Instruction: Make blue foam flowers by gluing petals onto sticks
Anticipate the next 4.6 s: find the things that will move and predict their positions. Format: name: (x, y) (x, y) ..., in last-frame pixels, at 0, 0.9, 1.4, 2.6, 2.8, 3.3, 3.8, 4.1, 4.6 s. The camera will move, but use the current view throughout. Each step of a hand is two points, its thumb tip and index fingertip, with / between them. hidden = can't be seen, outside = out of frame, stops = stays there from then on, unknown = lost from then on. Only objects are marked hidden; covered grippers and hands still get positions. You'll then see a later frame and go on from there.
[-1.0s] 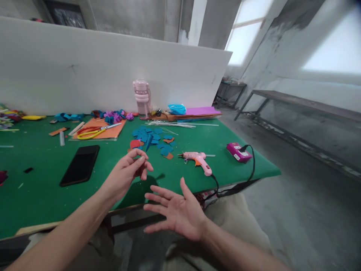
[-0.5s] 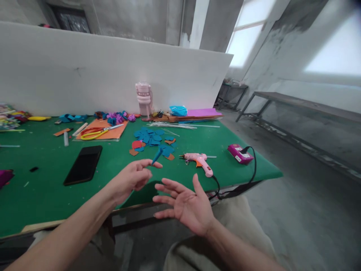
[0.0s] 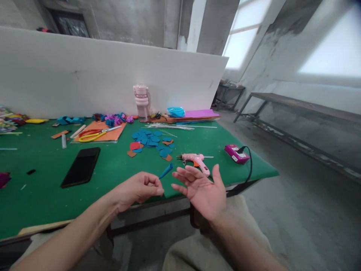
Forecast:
blue foam flower bud on stick: (165, 172) (164, 177) (151, 159) (165, 174) (167, 178) (172, 180) (167, 193) (166, 221) (167, 193)
left hand: (165, 192)/(159, 195) (162, 198)/(158, 203) (151, 175)/(151, 179) (161, 190)/(162, 193) (162, 192)/(162, 194) (168, 194)/(164, 198) (158, 211)/(155, 216) (154, 227)/(149, 232) (159, 206)/(156, 212)
right hand: (216, 165)/(189, 169) (171, 198)/(168, 189) (164, 245)/(156, 237) (168, 192)/(160, 193) (171, 189)/(162, 191) (171, 193)/(162, 187) (189, 174)/(183, 169) (191, 174)/(186, 170) (182, 179)/(178, 181)

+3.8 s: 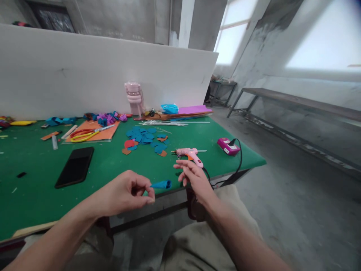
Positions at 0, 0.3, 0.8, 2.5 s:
blue foam flower bud on stick: (161, 184) (161, 210) (161, 185) (133, 145)
left hand: (153, 201)/(150, 207) (149, 216)/(145, 221) (153, 196)/(150, 203) (133, 155)/(139, 157)
right hand: (182, 166)/(177, 163) (184, 167)/(179, 164) (176, 171)/(172, 174) unknown

